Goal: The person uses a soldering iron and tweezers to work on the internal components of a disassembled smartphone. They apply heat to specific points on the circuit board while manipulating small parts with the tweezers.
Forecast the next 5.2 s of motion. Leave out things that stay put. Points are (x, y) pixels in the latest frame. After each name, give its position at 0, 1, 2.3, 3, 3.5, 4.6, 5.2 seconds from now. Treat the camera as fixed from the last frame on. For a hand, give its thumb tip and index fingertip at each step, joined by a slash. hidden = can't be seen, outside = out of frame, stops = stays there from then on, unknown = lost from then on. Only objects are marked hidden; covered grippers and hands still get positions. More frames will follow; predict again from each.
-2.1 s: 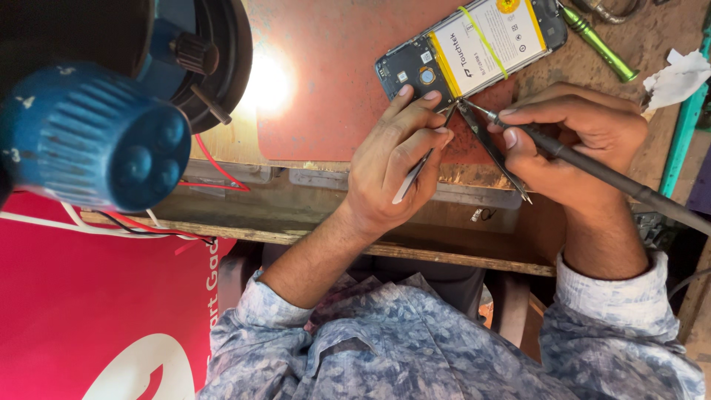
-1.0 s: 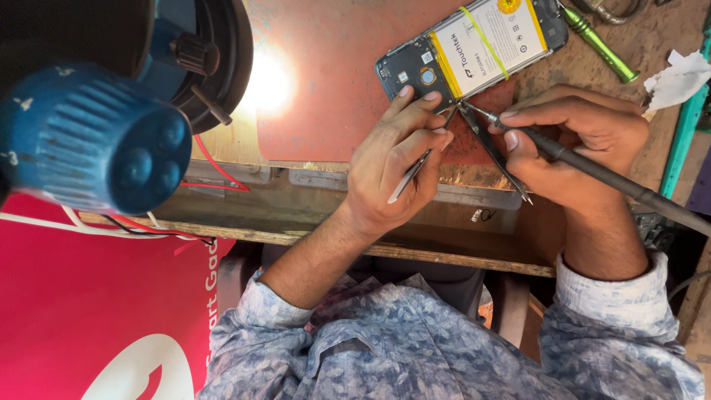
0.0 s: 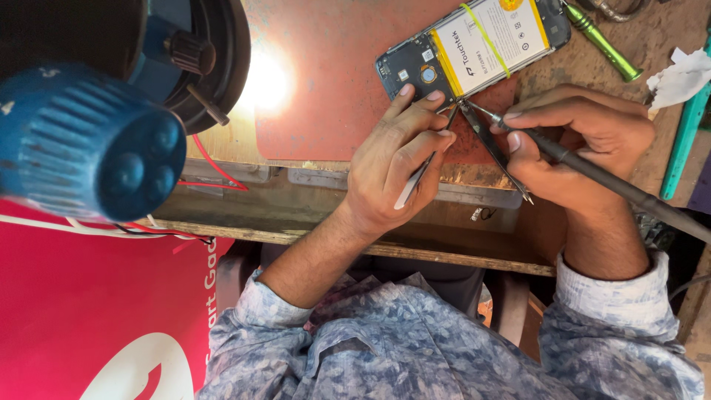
black soldering iron: (588, 168) (588, 169) (575, 172) stops

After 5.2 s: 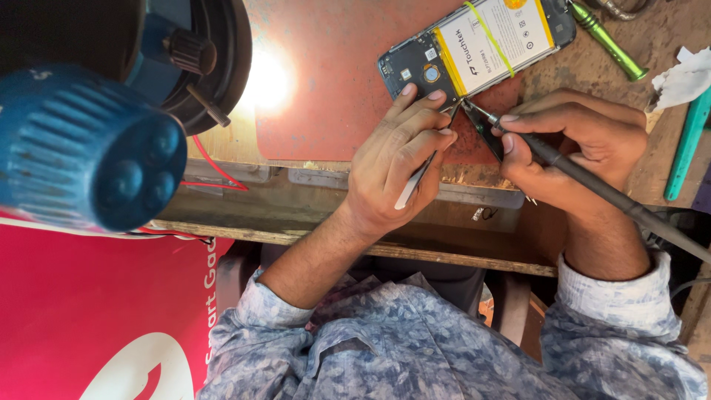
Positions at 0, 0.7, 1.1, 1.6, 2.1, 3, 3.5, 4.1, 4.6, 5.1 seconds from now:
black soldering iron: (578, 172) (580, 175) (581, 175) (575, 175) (577, 176) (577, 174) (577, 176) (574, 177) (575, 177) (613, 168)
right hand: (501, 132)/(512, 117) (503, 132)/(515, 116) (504, 132)/(515, 118) (501, 135)/(513, 119) (502, 133)/(515, 118) (501, 130)/(515, 116) (503, 132)/(516, 118) (502, 133)/(515, 119) (500, 135)/(514, 119) (553, 118)/(565, 115)

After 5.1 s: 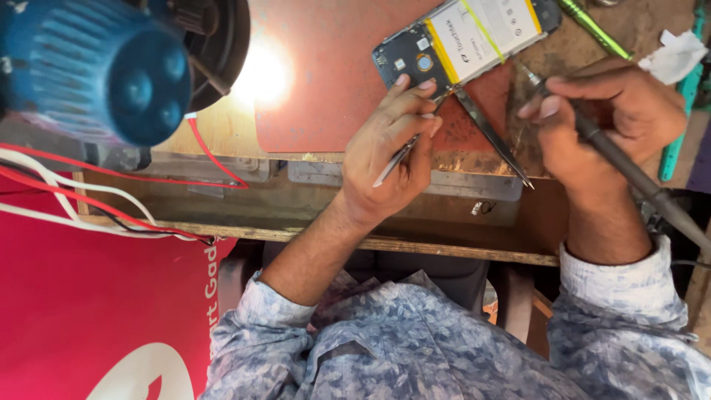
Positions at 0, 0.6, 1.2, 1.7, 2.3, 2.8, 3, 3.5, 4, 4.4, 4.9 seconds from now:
black soldering iron: (605, 144) (613, 180) (605, 188) (572, 176) (612, 90) (598, 104) (596, 109) (558, 187) (526, 198) (519, 193) (505, 185)
silver curved tweezers: (402, 151) (396, 152) (391, 151) (395, 147) (393, 71) (415, 80) (417, 82) (409, 58) (408, 71) stops
black straight tweezers: (492, 136) (492, 136) (492, 136) (492, 136) (492, 136) (492, 136) (492, 136) (508, 131) (486, 142) (487, 134) (481, 132)
opened smartphone with white battery: (467, 36) (467, 36) (467, 36) (467, 36) (467, 36) (490, 39) (484, 42) (492, 45) (495, 45) (502, 40) (503, 38)
left hand: (432, 117)/(424, 115) (426, 122)/(422, 124) (424, 123)/(419, 121) (428, 123)/(420, 120) (436, 68)/(427, 47) (450, 79)/(450, 61) (449, 85)/(449, 64) (443, 71)/(440, 48) (446, 79)/(444, 59) stops
right hand: (545, 98)/(556, 95) (548, 136)/(561, 122) (543, 140)/(555, 126) (506, 150)/(529, 117) (543, 87)/(583, 31) (545, 87)/(593, 44) (551, 93)/(591, 55) (518, 144)/(541, 118) (500, 156)/(514, 139) (499, 153)/(511, 137) (490, 148)/(500, 132)

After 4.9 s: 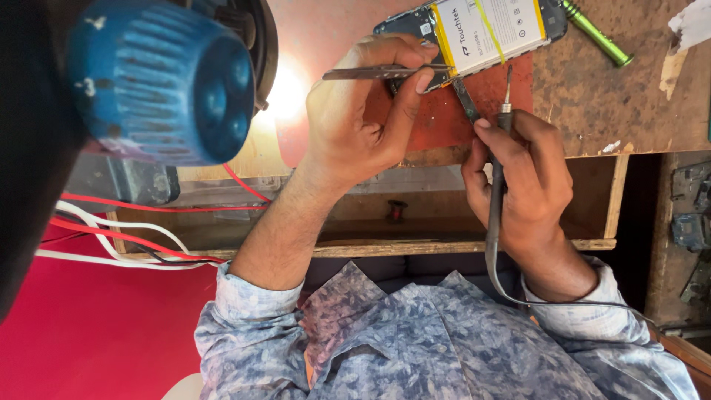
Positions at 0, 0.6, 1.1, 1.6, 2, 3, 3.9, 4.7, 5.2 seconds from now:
black soldering iron: (498, 176) (489, 172) (584, 151) (572, 153) (572, 153) (557, 155) stops
silver curved tweezers: (382, 72) (398, 79) (402, 81) (403, 74) stops
left hand: (423, 75)/(414, 56) (433, 82)/(419, 66) (436, 88)/(422, 69) (437, 81)/(423, 62) stops
right hand: (482, 140)/(485, 123) (463, 145)/(477, 116) (520, 110)/(527, 90) (505, 113)/(517, 97) (508, 113)/(520, 101) (499, 118)/(512, 99) stops

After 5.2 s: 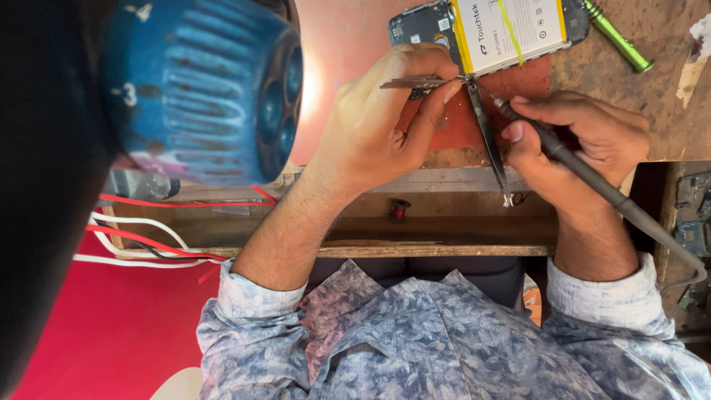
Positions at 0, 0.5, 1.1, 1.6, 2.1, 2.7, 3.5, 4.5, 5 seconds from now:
black soldering iron: (569, 160) (565, 162) (562, 166) (568, 162) (570, 163) (570, 162) (560, 165) (555, 164) (555, 164)
silver curved tweezers: (419, 82) (418, 83) (416, 85) (412, 86) (413, 99) (415, 107) (418, 108) (423, 114) (425, 115)
left hand: (448, 89)/(442, 68) (449, 90)/(439, 69) (449, 91)/(436, 74) (445, 92)/(434, 73) (446, 100)/(440, 84) (446, 102)/(441, 85) (447, 101)/(438, 84) (447, 104)/(442, 88) (447, 105)/(443, 88)
right hand: (507, 121)/(527, 106) (504, 122)/(524, 108) (502, 126)/(520, 109) (518, 120)/(535, 108) (525, 122)/(539, 111) (525, 120)/(540, 112) (513, 122)/(529, 111) (498, 128)/(517, 108) (498, 125)/(515, 107)

